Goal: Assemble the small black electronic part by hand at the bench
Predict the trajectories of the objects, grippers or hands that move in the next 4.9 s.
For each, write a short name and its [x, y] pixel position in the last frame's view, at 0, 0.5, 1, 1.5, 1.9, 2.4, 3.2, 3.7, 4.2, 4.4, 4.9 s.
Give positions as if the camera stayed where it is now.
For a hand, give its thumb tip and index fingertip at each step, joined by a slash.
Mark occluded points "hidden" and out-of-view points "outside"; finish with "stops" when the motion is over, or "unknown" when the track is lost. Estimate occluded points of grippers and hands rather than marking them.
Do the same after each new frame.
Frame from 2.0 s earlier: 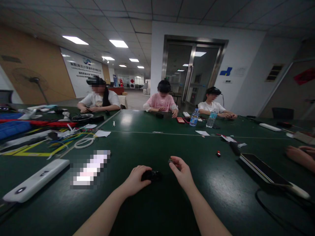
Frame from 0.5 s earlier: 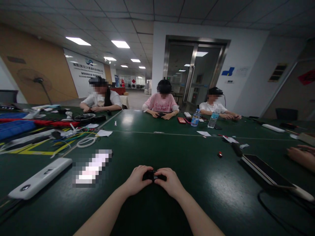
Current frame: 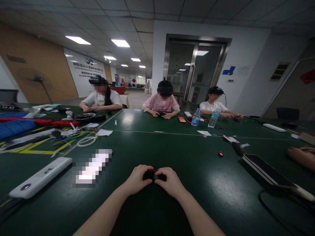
small USB receiver: [156, 177] [156, 177] [156, 176] [156, 177] [156, 177] [157, 173] [171, 161] [168, 165] [156, 176] stops
right hand: [157, 182]/[155, 175] [158, 181]/[155, 174] [157, 182]/[155, 174] [157, 181]/[155, 175] [157, 181]/[155, 175] [159, 176]/[157, 171] [172, 164]/[171, 158] [169, 166]/[168, 162] [157, 180]/[156, 173] [157, 181]/[155, 175] [159, 181]/[156, 172]

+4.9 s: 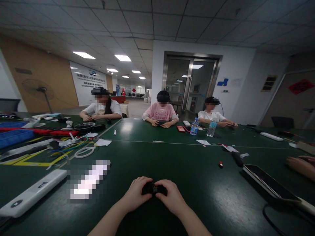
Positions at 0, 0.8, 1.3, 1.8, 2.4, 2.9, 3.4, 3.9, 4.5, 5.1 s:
small USB receiver: [156, 189] [155, 190] [155, 190] [156, 186] [168, 175] [171, 175] [157, 186] [155, 190] [156, 191] [156, 188]
right hand: [158, 195]/[155, 185] [156, 196]/[154, 188] [156, 195]/[154, 189] [158, 191]/[156, 185] [169, 178]/[168, 171] [171, 177]/[170, 170] [158, 191]/[156, 184] [156, 194]/[154, 187] [158, 196]/[155, 185] [158, 193]/[155, 185]

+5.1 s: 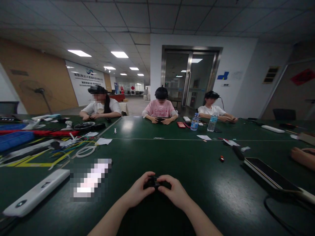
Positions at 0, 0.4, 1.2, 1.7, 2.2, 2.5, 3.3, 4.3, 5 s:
small USB receiver: [157, 184] [157, 185] [162, 178] [171, 170] [168, 172] [162, 178] [157, 183] [158, 185] [158, 181]
right hand: [160, 189]/[156, 181] [158, 189]/[156, 183] [163, 180]/[161, 175] [171, 172]/[170, 165] [168, 175]/[168, 167] [163, 181]/[161, 175] [159, 190]/[156, 180] [158, 190]/[156, 182] [159, 186]/[157, 180]

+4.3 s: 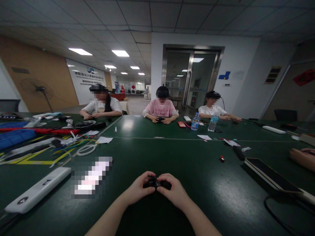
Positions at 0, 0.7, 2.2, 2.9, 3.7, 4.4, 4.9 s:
small USB receiver: [158, 184] [158, 180] [162, 177] [158, 184] stops
right hand: [159, 189]/[157, 181] [159, 185]/[158, 179] [163, 181]/[161, 175] [159, 189]/[156, 183] [160, 188]/[157, 183] [160, 188]/[158, 184] [159, 190]/[155, 181]

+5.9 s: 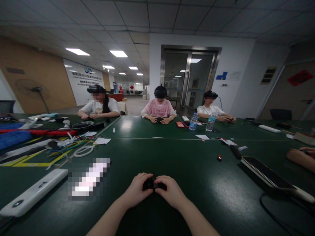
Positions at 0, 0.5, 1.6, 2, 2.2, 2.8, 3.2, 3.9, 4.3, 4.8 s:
small USB receiver: [156, 186] [156, 186] [156, 186] [156, 185] [156, 185] [160, 179] [169, 170] [166, 172] [158, 182] [156, 186]
right hand: [157, 191]/[154, 183] [157, 190]/[154, 183] [157, 191]/[154, 184] [157, 191]/[154, 181] [157, 191]/[155, 183] [161, 182]/[159, 176] [169, 173]/[168, 166] [166, 175]/[166, 168] [158, 186]/[157, 179] [157, 192]/[154, 184]

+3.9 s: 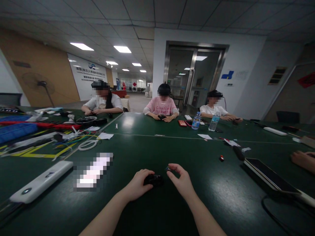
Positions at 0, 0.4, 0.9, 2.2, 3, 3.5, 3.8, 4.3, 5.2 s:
small USB receiver: [168, 169] [159, 178] [157, 182] stops
right hand: [168, 172]/[168, 165] [160, 182]/[158, 176] [158, 188]/[155, 180] [160, 187]/[157, 177] [159, 186]/[156, 179] stops

